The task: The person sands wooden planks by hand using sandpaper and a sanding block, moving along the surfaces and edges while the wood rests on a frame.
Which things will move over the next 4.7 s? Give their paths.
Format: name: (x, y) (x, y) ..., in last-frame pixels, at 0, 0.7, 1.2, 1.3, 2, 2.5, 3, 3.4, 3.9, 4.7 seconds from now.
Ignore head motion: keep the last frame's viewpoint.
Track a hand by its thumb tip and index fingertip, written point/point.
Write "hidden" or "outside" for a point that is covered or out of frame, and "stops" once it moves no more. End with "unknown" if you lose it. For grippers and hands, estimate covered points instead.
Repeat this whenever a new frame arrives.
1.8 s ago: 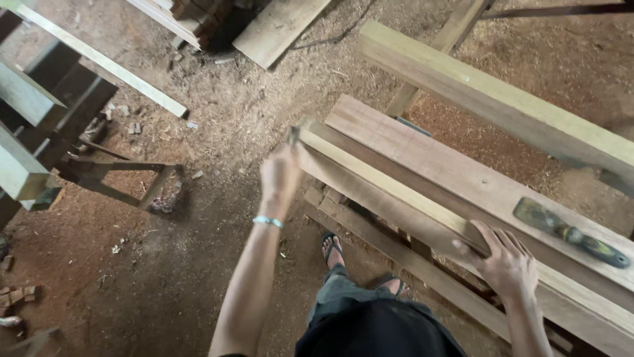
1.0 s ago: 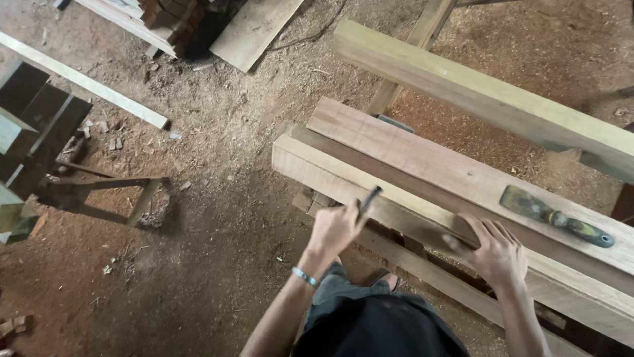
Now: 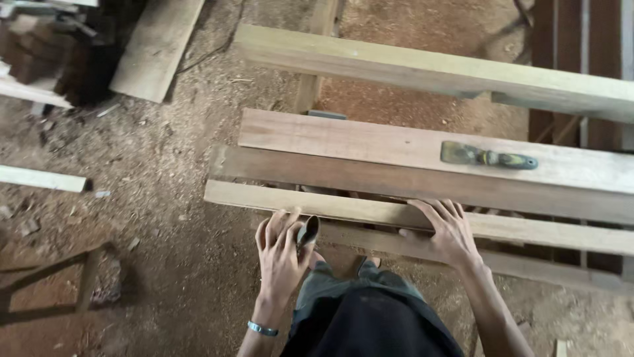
dark folded sandpaper: (308, 232) (392, 219) (372, 217) (373, 194) (376, 198) (375, 195) (371, 191) (355, 192) (354, 195) (334, 184)
narrow pale wooden plank: (454, 222) (430, 218) (417, 228) (420, 214) (421, 226) (421, 227) (418, 227) (415, 229) (408, 230) (406, 222)
left hand: (311, 239)/(300, 226) (316, 214)/(305, 188) (307, 220)/(289, 188) (309, 221)/(291, 192) (301, 218)/(293, 191) (290, 205)/(293, 191) (296, 207)/(290, 189) (303, 211)/(292, 190) (288, 201)/(289, 188) (286, 205)/(286, 190)
right hand: (401, 233)/(414, 201) (388, 230)/(398, 219) (378, 228)/(379, 210) (374, 217)/(383, 204) (373, 201)/(379, 188) (375, 197)/(383, 186) (367, 195)/(373, 190) (355, 195)/(361, 193) (347, 191)/(352, 182) (332, 185)/(340, 180)

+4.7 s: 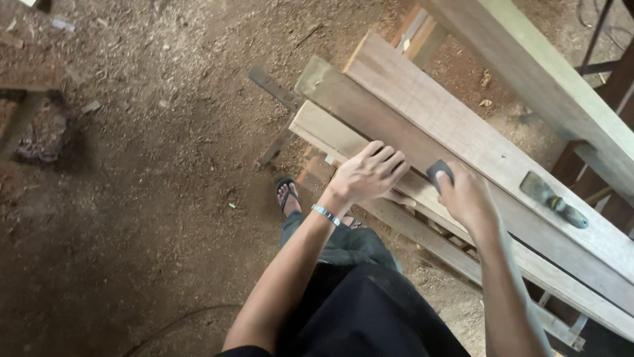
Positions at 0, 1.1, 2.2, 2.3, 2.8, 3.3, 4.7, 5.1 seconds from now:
dark folded sandpaper: (440, 175) (423, 171) (481, 244) (479, 245) (478, 243) (465, 207) (475, 216) (465, 211)
narrow pale wooden plank: (485, 235) (482, 236) (496, 239) (491, 236) (491, 236) (497, 234) (508, 252) (503, 252)
left hand: (392, 179)/(401, 163) (406, 192)/(399, 162) (412, 198)/(421, 167) (413, 210)/(425, 178) (418, 203)/(420, 171) (413, 202)/(427, 169) (402, 191)/(417, 177) (406, 185)/(411, 180)
right hand: (443, 176)/(444, 171) (426, 174)/(429, 170) (462, 246)/(501, 238) (459, 242)/(499, 234) (450, 242)/(486, 238) (431, 211)/(470, 195) (446, 215)/(473, 191) (437, 202)/(463, 181)

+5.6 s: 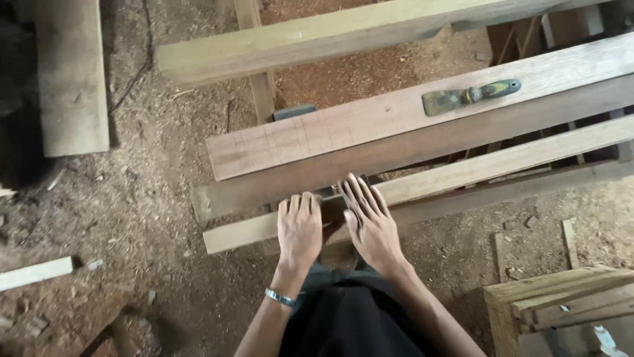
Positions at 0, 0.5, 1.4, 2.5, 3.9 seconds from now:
dark folded sandpaper: (357, 190) (347, 209) (411, 179) (425, 187) (383, 197)
narrow pale wooden plank: (436, 179) (426, 188) (434, 182) stops
left hand: (317, 213)/(316, 199) (315, 212)/(318, 204) (333, 222)/(319, 197) (301, 188)/(312, 195) (282, 193)/(329, 200)
right hand: (344, 213)/(344, 182) (341, 225)/(336, 197) (406, 191)/(411, 169) (414, 206)/(419, 183) (385, 218)/(384, 197)

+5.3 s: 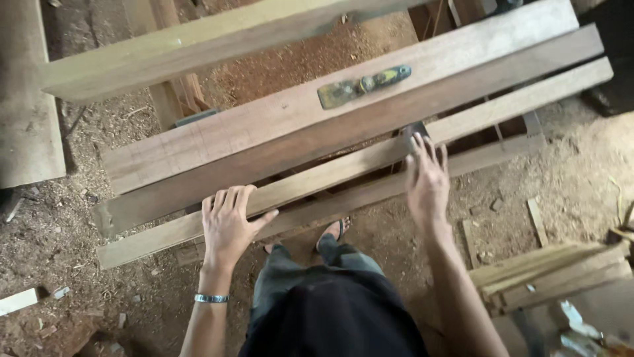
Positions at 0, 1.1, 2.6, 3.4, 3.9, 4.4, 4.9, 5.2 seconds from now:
dark folded sandpaper: (415, 136) (375, 168) (371, 172) (374, 172) (369, 185) (370, 169) (371, 150) (368, 168)
narrow pale wooden plank: (365, 161) (363, 165) (334, 169) (336, 170) (334, 171) (335, 172) (332, 166) (331, 174)
right hand: (403, 161)/(404, 142) (379, 185)/(364, 162) (374, 199)/(359, 166) (379, 194)/(366, 167) (380, 197)/(364, 170) (369, 186)/(359, 160) (375, 173)/(366, 148) (360, 178)/(355, 156)

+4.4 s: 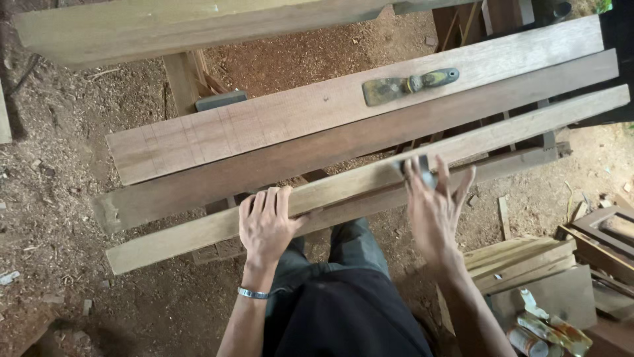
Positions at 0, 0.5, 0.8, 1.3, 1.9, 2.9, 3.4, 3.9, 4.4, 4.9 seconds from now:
dark folded sandpaper: (416, 171) (421, 152) (418, 171) (402, 160) (395, 184) (423, 181) (392, 204) (327, 234) (307, 227) (317, 200)
left hand: (310, 214)/(284, 187) (306, 215)/(285, 186) (317, 212)/(282, 189) (306, 213)/(283, 186) (316, 209)/(285, 187) (318, 208)/(286, 188) (318, 217)/(289, 189) (347, 249)/(326, 188) (315, 221)/(307, 186) (321, 222)/(340, 197)
right hand: (412, 188)/(405, 161) (424, 176)/(415, 149) (408, 180)/(404, 157) (402, 185)/(393, 159) (398, 195)/(381, 170) (434, 183)/(417, 164) (409, 198)/(387, 185) (347, 222)/(320, 214) (322, 233)/(305, 232) (484, 133)/(477, 133)

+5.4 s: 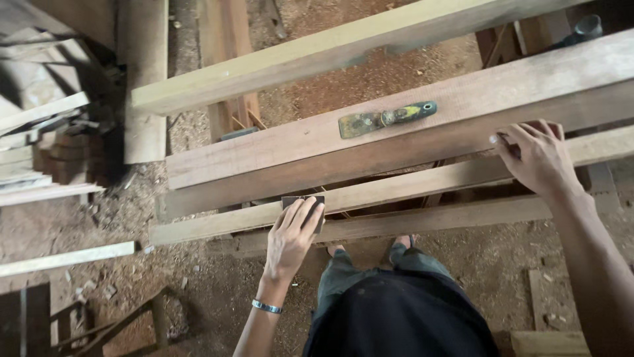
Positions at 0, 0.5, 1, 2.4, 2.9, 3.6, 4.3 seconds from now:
dark folded sandpaper: (303, 210) (308, 204) (314, 207) (327, 203) (309, 204) (309, 203) (296, 213)
left hand: (318, 226)/(321, 206) (321, 207)/(328, 199) (338, 205)/(338, 191) (333, 211)/(336, 210) (326, 206)/(335, 188) (330, 202)/(306, 197) (325, 216)/(322, 199)
right hand: (494, 141)/(503, 137) (488, 139)/(491, 148) (482, 144)/(490, 153) (480, 144)/(490, 154) (479, 144)/(489, 158) (476, 149)/(487, 162) (482, 145)/(488, 156)

